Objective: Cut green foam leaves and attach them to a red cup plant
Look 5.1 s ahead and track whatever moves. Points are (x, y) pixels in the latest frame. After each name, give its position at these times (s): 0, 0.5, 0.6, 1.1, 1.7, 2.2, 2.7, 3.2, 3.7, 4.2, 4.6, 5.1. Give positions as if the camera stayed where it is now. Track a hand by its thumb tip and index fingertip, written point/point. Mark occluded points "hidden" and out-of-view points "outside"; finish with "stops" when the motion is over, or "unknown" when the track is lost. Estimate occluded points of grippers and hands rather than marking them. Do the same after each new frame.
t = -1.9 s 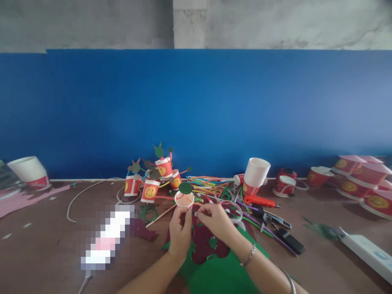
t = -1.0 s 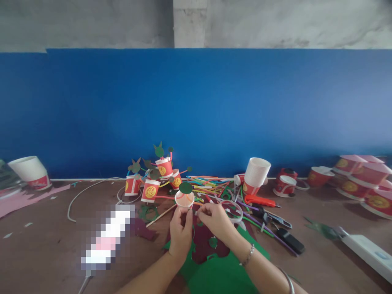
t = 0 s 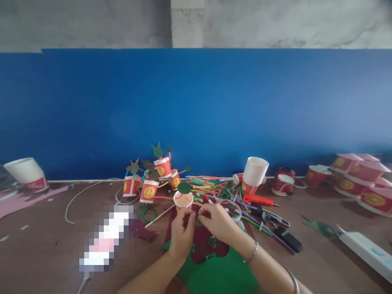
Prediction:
small green foam leaf: (197, 215) (197, 214) (196, 212) (196, 213) (198, 219) (199, 222) stops
left hand: (194, 213)/(195, 218) (197, 216)/(196, 223) (195, 215)/(196, 218) (194, 214)/(198, 219) (198, 220)/(196, 231) (200, 223)/(199, 234) (202, 226)/(202, 235) (201, 224)/(205, 233) (203, 229)/(207, 237) (203, 225)/(205, 236) stops
right hand: (202, 217)/(200, 222) (204, 215)/(201, 221) (203, 212)/(197, 215) (202, 214)/(200, 220) (203, 219)/(203, 227) (208, 222)/(208, 233) (208, 228)/(207, 232) (209, 223)/(210, 235) (212, 229)/(210, 238) (211, 227)/(208, 237) (211, 227)/(209, 238) (210, 227)/(205, 235)

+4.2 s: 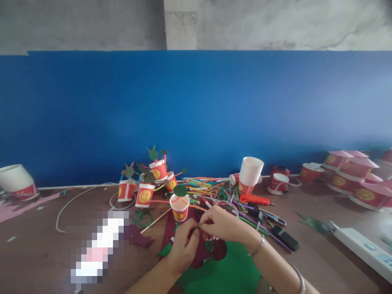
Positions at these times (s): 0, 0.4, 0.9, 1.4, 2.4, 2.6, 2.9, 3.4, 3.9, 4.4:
white tape backing scrap: hidden hidden hidden hidden (202, 229) (206, 283) stops
left hand: (199, 228)/(202, 239) (200, 229)/(202, 240) (199, 228)/(201, 239) (201, 227)/(205, 236) (201, 226)/(203, 235) (199, 224)/(201, 232) (199, 224)/(203, 232) (200, 225)/(203, 234) (201, 226)/(204, 235) (196, 222)/(197, 225)
right hand: (208, 229)/(205, 240) (208, 229)/(206, 241) (207, 229)/(202, 238) (206, 226)/(201, 226) (207, 233)/(206, 235) (208, 239)/(215, 242) (206, 224)/(202, 221) (207, 228)/(205, 225) (210, 233)/(204, 227) (214, 209)/(210, 210)

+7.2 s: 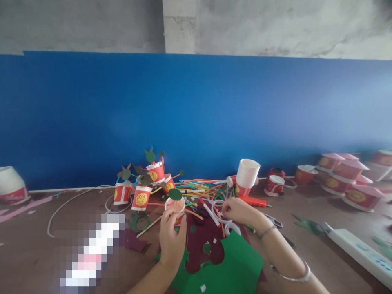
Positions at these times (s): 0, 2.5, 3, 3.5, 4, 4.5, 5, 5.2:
white glue pen: hidden hidden (198, 209) (198, 203) (197, 213) (204, 201) (208, 215) (208, 215)

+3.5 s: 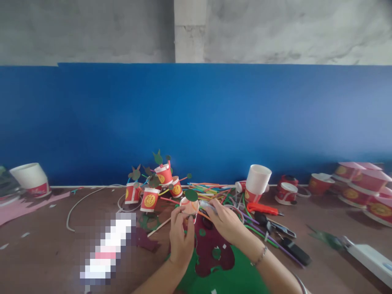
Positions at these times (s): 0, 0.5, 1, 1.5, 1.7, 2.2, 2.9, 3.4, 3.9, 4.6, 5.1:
small green foam leaf: hidden (194, 216) (196, 218) (198, 219) (198, 219) (196, 203) (193, 185) (193, 186) (192, 186) (192, 184) hidden
white glue pen: (208, 207) (207, 216) (213, 205) (218, 220) stops
left hand: (189, 218)/(192, 217) (189, 219)/(192, 218) (189, 219)/(192, 217) (192, 220)/(194, 221) (195, 221)/(197, 222) (189, 217)/(187, 205) (191, 216)/(180, 200) (193, 219)/(184, 201) (194, 220)/(185, 202) (194, 219)/(185, 203) (190, 212)/(173, 201)
right hand: (208, 212)/(206, 211) (205, 217)/(209, 219) (213, 208)/(212, 206) (216, 206)/(210, 203) (209, 221)/(201, 222) (226, 193)/(227, 195) (194, 184)/(195, 184) (194, 185)/(195, 185) (194, 185)/(194, 185) (193, 188)/(193, 182) (214, 209)/(213, 212)

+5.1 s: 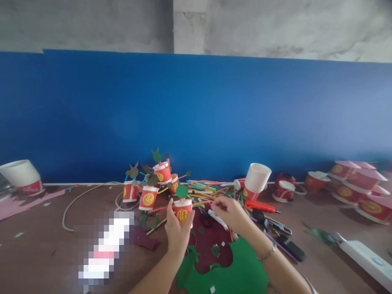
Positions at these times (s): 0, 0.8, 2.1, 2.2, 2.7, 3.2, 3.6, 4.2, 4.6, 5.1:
white double-sided tape roll: (232, 214) (232, 214) (232, 214) (232, 214) (228, 212) (227, 210) (216, 211) (211, 213) (212, 219) (210, 210)
small green foam leaf: hidden (215, 256) (208, 222) (209, 223) hidden hidden hidden hidden hidden hidden
left hand: (189, 211)/(172, 200) (182, 214)/(171, 202) unknown
right hand: (214, 208)/(212, 211) (224, 257)/(213, 254) (217, 225)/(210, 224) (216, 226)/(210, 226) (231, 211)/(226, 214) (231, 218)/(228, 218) (215, 221)/(214, 222) (215, 218)/(217, 220) (219, 232)/(215, 229) (211, 219)/(213, 227)

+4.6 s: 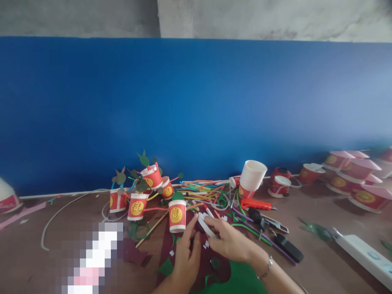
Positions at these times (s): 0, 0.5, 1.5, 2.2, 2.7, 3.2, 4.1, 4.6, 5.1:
white double-sided tape roll: (206, 225) (204, 216) (201, 236) (201, 231) (202, 235) (202, 235) (205, 222) (205, 224) (203, 226)
left hand: (199, 233)/(196, 216) (199, 236)/(204, 223) (194, 231)/(195, 216) (192, 228)/(190, 214) (194, 230)/(197, 224) (197, 232)/(199, 226) (199, 239)/(203, 224) (198, 232)/(199, 224) (201, 234)/(202, 237)
right hand: (213, 241)/(209, 238) (204, 227)/(206, 236) (211, 251)/(212, 255) (209, 254)/(201, 261) (204, 248)/(208, 257) (203, 244)/(206, 254) (205, 230)/(207, 241) (205, 233)/(207, 243) (208, 235)/(206, 246)

